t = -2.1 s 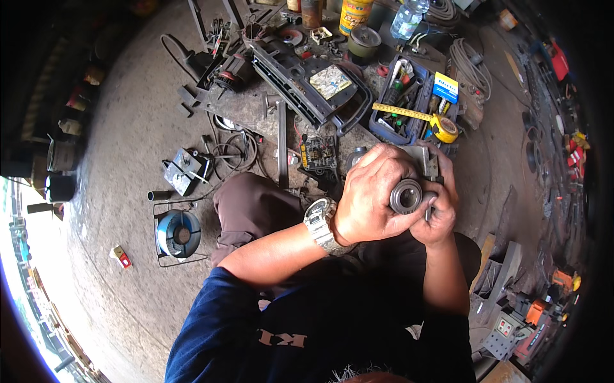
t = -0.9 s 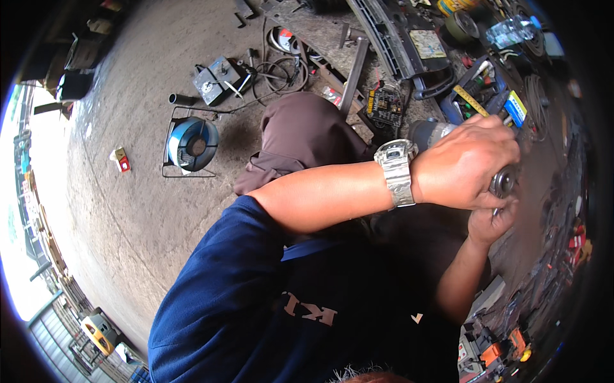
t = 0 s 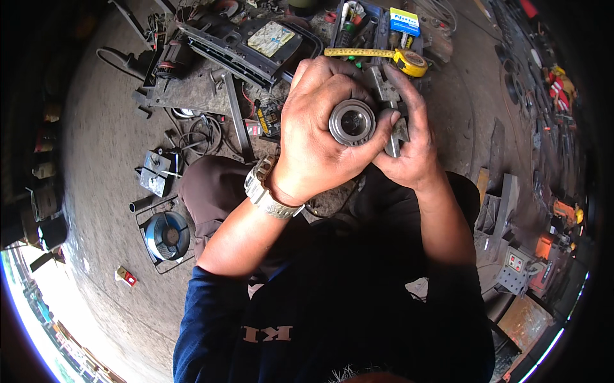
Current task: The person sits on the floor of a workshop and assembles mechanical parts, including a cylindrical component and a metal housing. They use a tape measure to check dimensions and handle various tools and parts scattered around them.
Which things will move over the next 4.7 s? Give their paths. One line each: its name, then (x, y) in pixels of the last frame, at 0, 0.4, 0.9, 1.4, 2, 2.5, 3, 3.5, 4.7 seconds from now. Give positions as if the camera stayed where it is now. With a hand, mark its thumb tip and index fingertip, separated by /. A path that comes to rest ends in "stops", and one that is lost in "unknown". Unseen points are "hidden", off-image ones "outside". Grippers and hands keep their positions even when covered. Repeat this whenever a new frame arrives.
drill motor unit with cylindrical spindle and metal slide housing: (366, 107) (358, 112) (343, 119) (342, 131) (326, 128) (323, 131) (324, 131) (326, 129) (331, 126)
left hand: (381, 116)/(365, 104) (373, 129)/(358, 119) (350, 132)/(331, 123) (329, 150)/(304, 138) (335, 155)/(305, 140) (328, 157)/(302, 143) (321, 143)/(299, 135) (329, 141)/(301, 134) (326, 135)/(302, 128)
right hand: (358, 136)/(391, 69) (351, 152)/(378, 73) (511, 130)/(444, 44) (393, 102)/(382, 92) (366, 127)/(352, 106) (365, 127)/(350, 106) (367, 129)/(349, 108) (364, 131)/(345, 110) (363, 126)/(341, 111)

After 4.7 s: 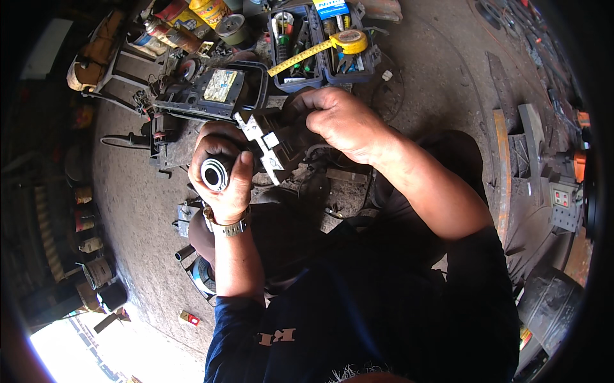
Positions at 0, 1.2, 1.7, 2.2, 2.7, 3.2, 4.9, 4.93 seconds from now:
drill motor unit with cylindrical spindle and metal slide housing: (269, 143) (265, 136) (267, 129) (250, 147) (232, 167) (225, 164) (231, 178) (233, 178)
left hand: (253, 155)/(239, 157) (262, 124)/(252, 129) (262, 117)/(252, 123) (206, 150)/(208, 154) (176, 201)/(182, 182) (179, 194)/(186, 181) (178, 204)/(186, 190) (179, 203)/(187, 191)
right hand: (308, 127)/(283, 123) (302, 181)/(308, 156) (307, 186)/(307, 172) (329, 122)/(323, 105) (292, 138)/(285, 121) (278, 132)/(272, 116) (281, 150)/(266, 138) (281, 151)/(266, 138)

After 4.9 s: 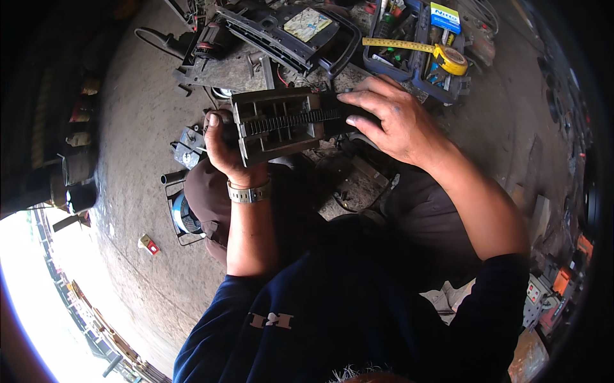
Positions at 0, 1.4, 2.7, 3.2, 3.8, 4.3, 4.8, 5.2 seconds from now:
drill motor unit with cylindrical spindle and metal slide housing: (288, 123) (300, 113) (427, 84) (425, 85) (427, 88) (430, 91) (414, 86) (393, 84)
left hand: (206, 123)/(223, 113) (242, 99)/(253, 101) (454, 81)/(397, 50) (441, 88)/(400, 51) (442, 90)/(400, 49) (440, 89)/(401, 54) (421, 103)/(398, 55) (397, 118)/(385, 57)
right hand: (354, 121)/(346, 100) (360, 121)/(364, 100) (418, 143)/(433, 58) (417, 131)/(430, 62) (419, 132)/(426, 64) (418, 136)/(427, 61) (407, 138)/(419, 56) (397, 141)/(415, 49)

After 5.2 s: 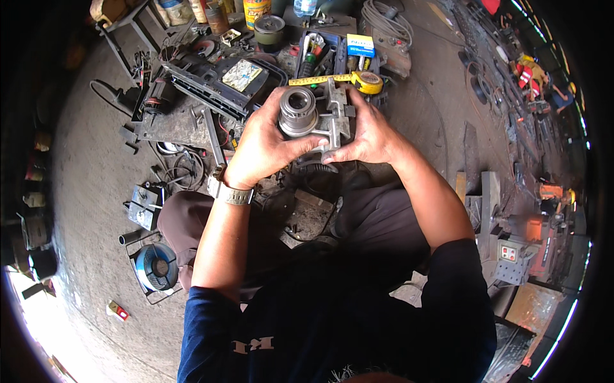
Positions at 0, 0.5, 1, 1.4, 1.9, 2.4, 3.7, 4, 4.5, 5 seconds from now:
right hand: (328, 163)/(331, 83) (329, 163)/(334, 83) (331, 164)/(336, 87) (330, 165)/(336, 88) (335, 166)/(340, 78) (358, 138)/(359, 105) (362, 102)/(363, 97) (362, 103)/(360, 102) (362, 109)/(353, 103) (358, 111)/(354, 103)

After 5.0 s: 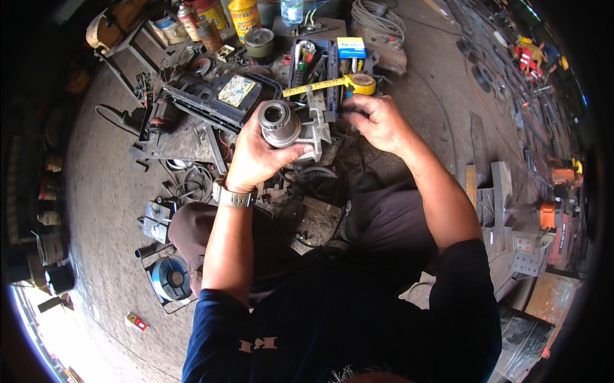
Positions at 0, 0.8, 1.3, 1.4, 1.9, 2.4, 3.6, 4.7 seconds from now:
drill motor unit with cylindrical spindle and metal slide housing: (299, 126) (296, 129) (297, 129) (298, 129) (298, 129) (298, 128) (321, 127) (340, 114)
left hand: (309, 150)/(290, 113) (305, 152)/(287, 112) (305, 152)/(288, 112) (306, 151)/(289, 112) (306, 151)/(288, 113) (306, 151)/(288, 115) (316, 153)/(297, 108) (318, 146)/(303, 101)
right hand: (348, 115)/(344, 107) (345, 128)/(342, 123) (341, 156)/(335, 127) (340, 160)/(335, 125) (340, 168)/(340, 137) (343, 167)/(341, 138) (352, 162)/(351, 134) (348, 158)/(343, 144)

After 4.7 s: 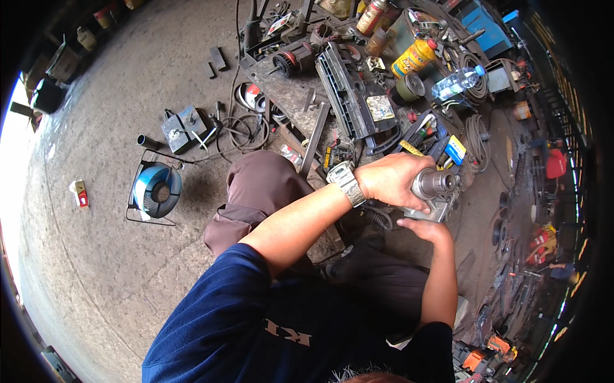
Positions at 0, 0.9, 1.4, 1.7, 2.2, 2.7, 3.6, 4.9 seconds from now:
drill motor unit with cylindrical spindle and metal slide housing: (432, 194) (431, 193) (431, 193) (432, 195) (431, 193) (424, 190) (408, 182) (399, 180)
left hand: (421, 209)/(433, 172) (422, 211)/(432, 171) (422, 210)/(432, 169) (422, 210)/(433, 173) (421, 208)/(432, 169) (419, 208)/(429, 167) (417, 204)/(426, 164) (410, 204)/(418, 168)

